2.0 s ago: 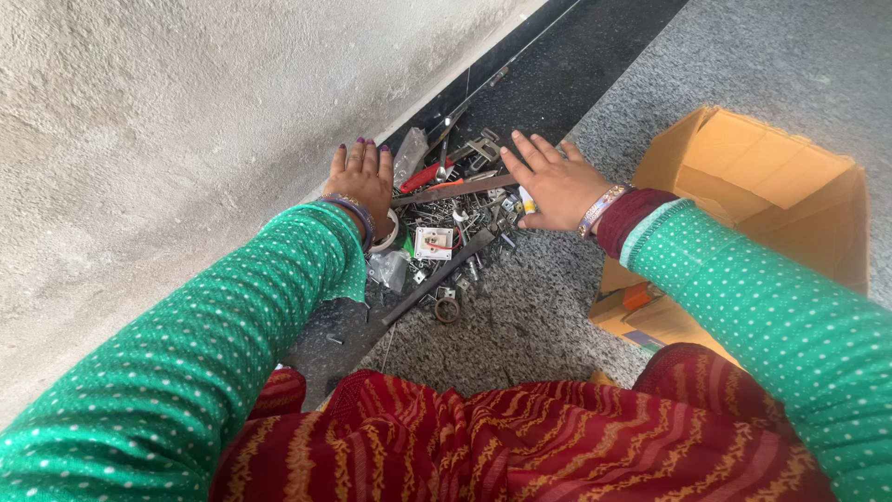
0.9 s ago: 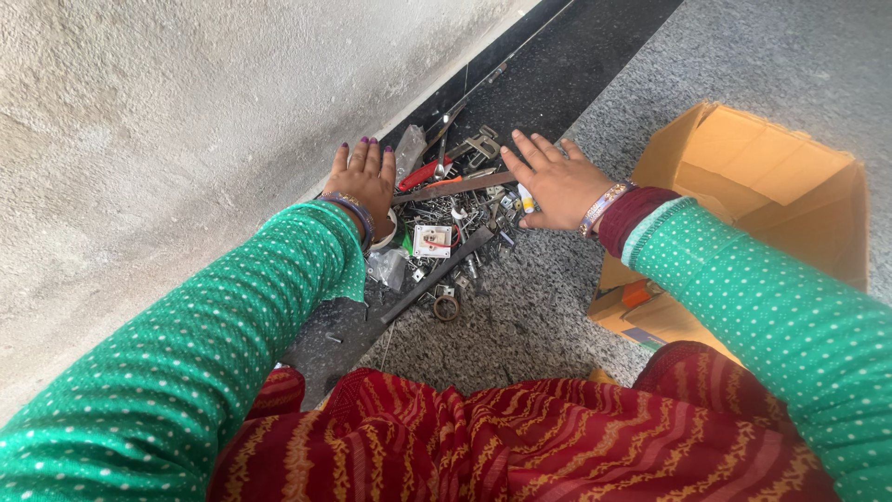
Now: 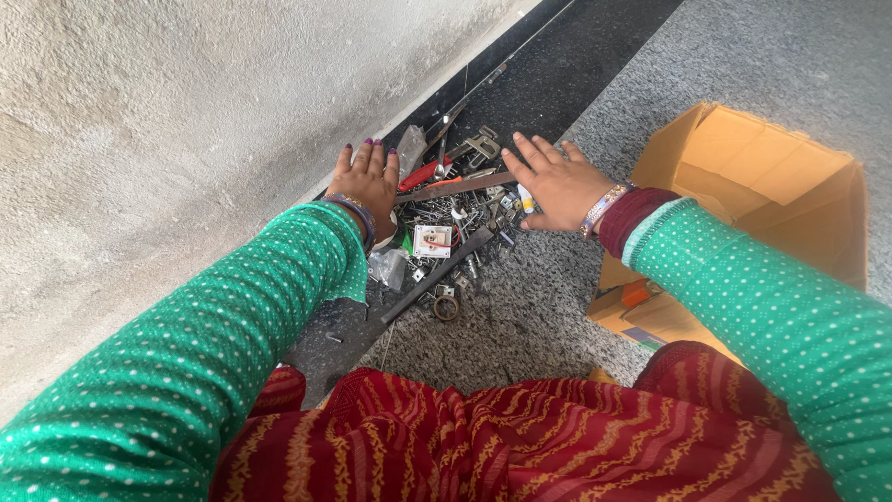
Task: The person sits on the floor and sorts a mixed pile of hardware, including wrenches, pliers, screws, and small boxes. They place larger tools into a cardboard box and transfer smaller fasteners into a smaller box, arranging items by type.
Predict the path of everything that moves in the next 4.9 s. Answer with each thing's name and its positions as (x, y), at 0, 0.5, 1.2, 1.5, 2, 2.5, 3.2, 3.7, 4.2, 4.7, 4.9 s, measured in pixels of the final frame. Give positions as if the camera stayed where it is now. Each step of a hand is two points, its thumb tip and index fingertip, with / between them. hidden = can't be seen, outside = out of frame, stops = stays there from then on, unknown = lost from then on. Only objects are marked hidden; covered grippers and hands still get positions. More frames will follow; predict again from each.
open brown cardboard box: (739, 222) (739, 222) (739, 222) (739, 222) (739, 222) (739, 222) (739, 222) (739, 222) (736, 242) (708, 210) (697, 203)

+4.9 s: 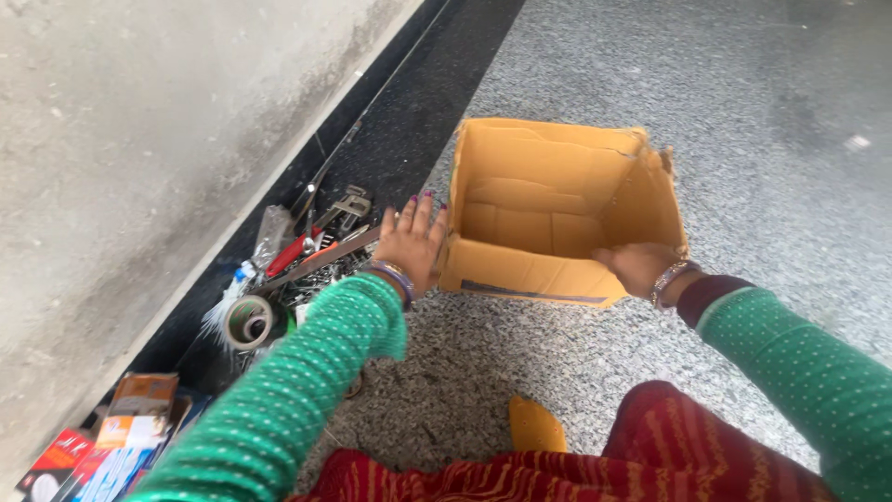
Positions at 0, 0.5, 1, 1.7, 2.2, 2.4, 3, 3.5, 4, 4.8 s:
open brown cardboard box: (560, 212) (560, 205) (561, 192) (555, 198) (538, 212) (539, 215) (549, 226) stops
dark steel chisel: (325, 366) (325, 366) (325, 366) (325, 366) (325, 366) (358, 317) (351, 327) (346, 258) (507, 159) (582, 246)
left hand: (434, 279)/(441, 209) (475, 281)/(472, 216) (440, 245)/(454, 209) (353, 330)/(344, 302) (347, 329)/(344, 321) (348, 337)/(346, 339) (340, 348)/(340, 345) (352, 265)/(349, 268) (512, 166)/(501, 175) (545, 260)/(529, 246)
right hand: (618, 268)/(599, 259) (595, 268)/(602, 257) (569, 252)/(586, 247) (480, 244)/(484, 208) (487, 284)/(508, 282) (476, 280)/(493, 276) (473, 275)/(481, 258) (471, 253)/(474, 243) (509, 202)/(505, 205) (585, 261)/(594, 273)

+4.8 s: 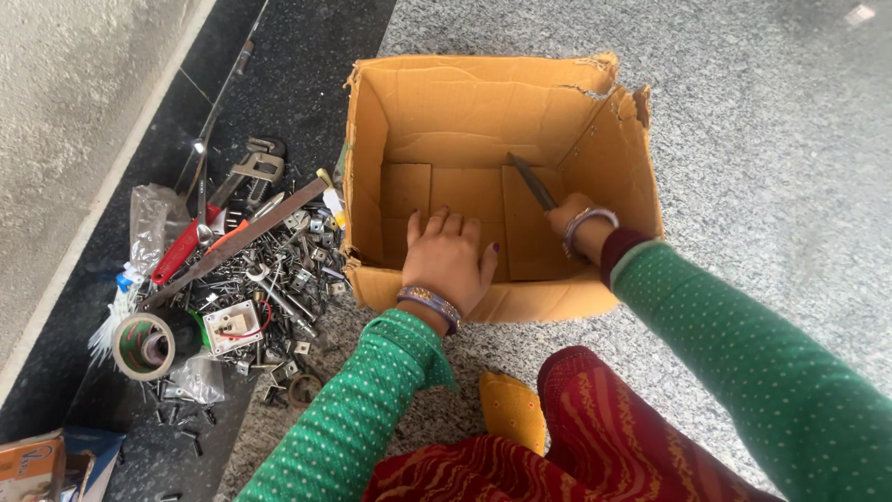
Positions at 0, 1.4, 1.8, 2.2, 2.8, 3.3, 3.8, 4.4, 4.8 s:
open brown cardboard box: (499, 188) (518, 178) (520, 182) (545, 225) stops
dark steel chisel: (544, 198) (572, 215) (574, 219) (539, 230) (530, 201) stops
left hand: (491, 248)/(470, 226) (508, 255)/(478, 265) (518, 320)/(471, 298) (502, 333)/(455, 306) (486, 274)/(469, 248) (485, 270)/(471, 252) (488, 269)/(472, 251) (488, 274)/(475, 246) (352, 270)/(332, 218)
right hand: (549, 214)/(560, 226) (574, 229)/(586, 227) (567, 231)/(580, 242) (542, 257)/(556, 251) (562, 212)/(558, 207) (562, 217)/(561, 214) (540, 240)/(529, 216) (508, 240)/(524, 208) (429, 193)/(433, 142)

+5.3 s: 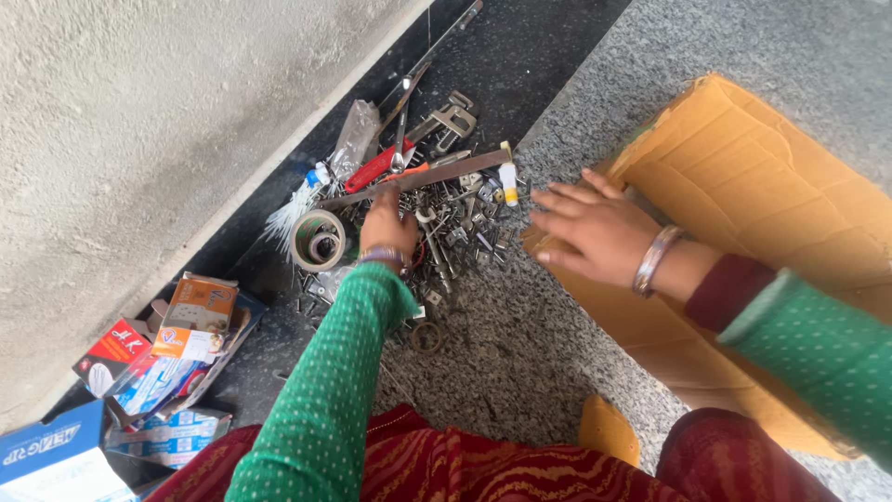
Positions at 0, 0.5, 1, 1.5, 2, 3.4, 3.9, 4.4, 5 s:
silver ring spanner: (403, 123) (403, 123) (409, 129) (430, 157) (645, 165) (712, 217) (709, 224) (703, 229) (702, 232)
left hand: (405, 214)/(391, 187) (387, 162)/(395, 162) (399, 160)/(400, 164) (442, 167)/(439, 178) (633, 256)/(646, 275) (694, 275)/(673, 260) (702, 281)/(679, 260) (703, 279)/(679, 258) (696, 281)/(672, 265)
right hand: (542, 253)/(532, 213) (543, 267)/(534, 225) (542, 270)/(534, 229) (538, 266)/(529, 211) (615, 237)/(597, 202) (737, 241)/(731, 230) (734, 255)/(734, 253) (729, 277)/(731, 272) (719, 287)/(722, 270)

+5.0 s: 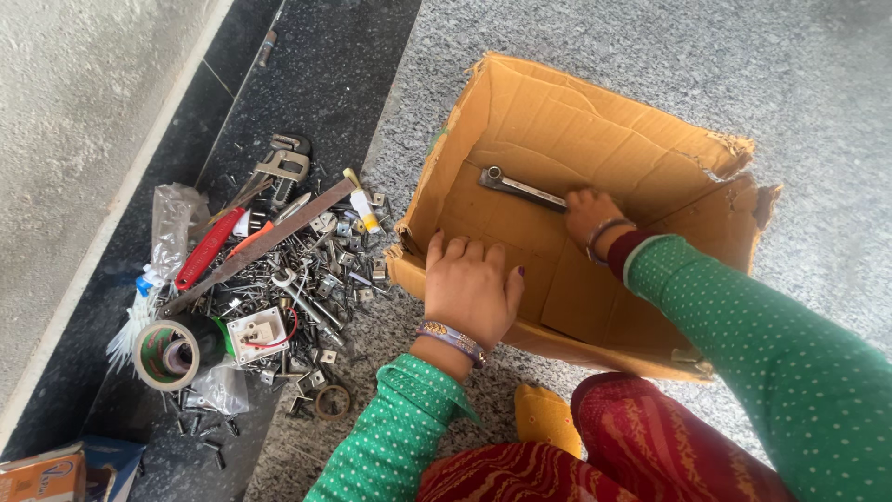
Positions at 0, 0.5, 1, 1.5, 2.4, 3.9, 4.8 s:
rusty flat metal file: (258, 247) (258, 247) (258, 247) (261, 248) (262, 265) (570, 206) (532, 211)
left hand: (518, 271)/(497, 260) (523, 274)/(506, 232) (284, 253)/(261, 230) (233, 286)/(218, 258) (265, 289)/(243, 289) (487, 245)/(451, 167) (492, 251)/(450, 176)
right hand: (582, 236)/(580, 219) (545, 246)/(539, 214) (391, 301)/(356, 245) (407, 319)/(374, 284) (410, 316)/(370, 286) (598, 234)/(610, 209) (569, 230)/(572, 229)

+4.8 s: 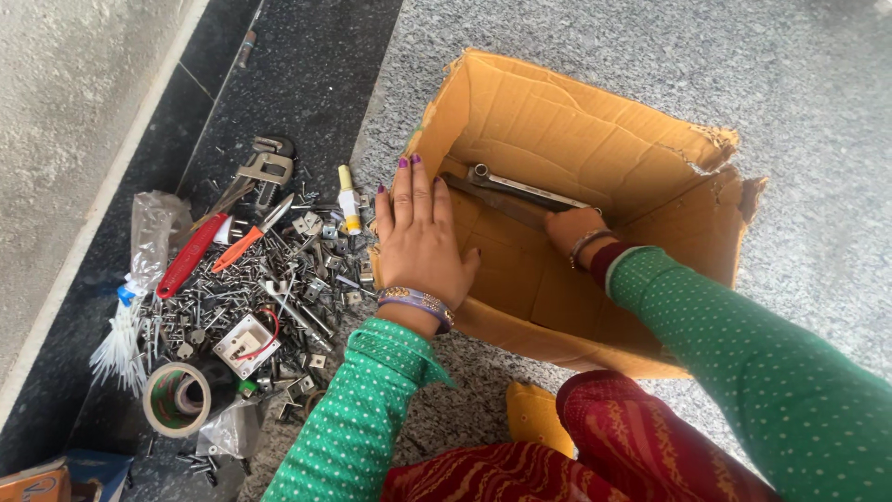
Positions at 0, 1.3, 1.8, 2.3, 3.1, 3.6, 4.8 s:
red-handled pipe wrench: (224, 213) (224, 213) (224, 213) (224, 213) (235, 210) (246, 219) (286, 202)
left hand: (477, 253)/(431, 178) (475, 254)/(435, 185) (473, 255)/(433, 186) (475, 249)/(443, 192) (178, 277)/(164, 289) (208, 272)/(223, 300) (297, 254)/(316, 261)
right hand: (558, 226)/(561, 225) (551, 254)/(539, 238) (531, 221)/(532, 210) (400, 226)/(370, 178) (372, 299)/(347, 249) (371, 302)/(347, 253) (369, 255)/(353, 233)

